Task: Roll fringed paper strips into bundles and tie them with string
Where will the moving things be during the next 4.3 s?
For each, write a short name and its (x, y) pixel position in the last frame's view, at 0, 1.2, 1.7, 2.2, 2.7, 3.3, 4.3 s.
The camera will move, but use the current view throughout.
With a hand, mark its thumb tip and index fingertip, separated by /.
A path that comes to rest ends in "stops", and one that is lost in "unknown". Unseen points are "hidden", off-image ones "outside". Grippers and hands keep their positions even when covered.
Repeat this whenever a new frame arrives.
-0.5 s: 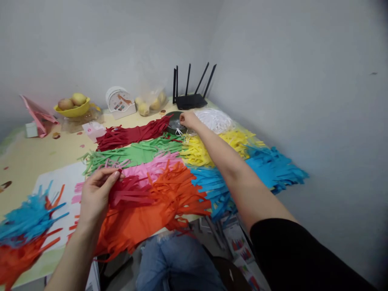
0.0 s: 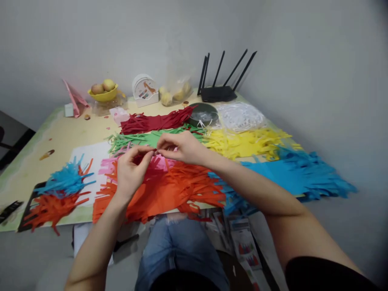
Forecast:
dark red fringed paper strip: (152, 164) (145, 190) (144, 193) (146, 194) (145, 198) stops
short thin white tie string: (156, 150) (141, 174) (140, 177) hidden hidden (144, 182) (146, 183)
left hand: (153, 151)/(153, 151) (141, 176)/(140, 175) (139, 178)/(136, 175) (137, 181)/(140, 179) (141, 184)/(141, 183) stops
right hand: (160, 153)/(160, 154) (142, 175)/(143, 172) (141, 177)/(140, 177) (141, 179)/(140, 180) (142, 187)/(140, 183) (149, 183)/(148, 184) (148, 181)/(149, 183)

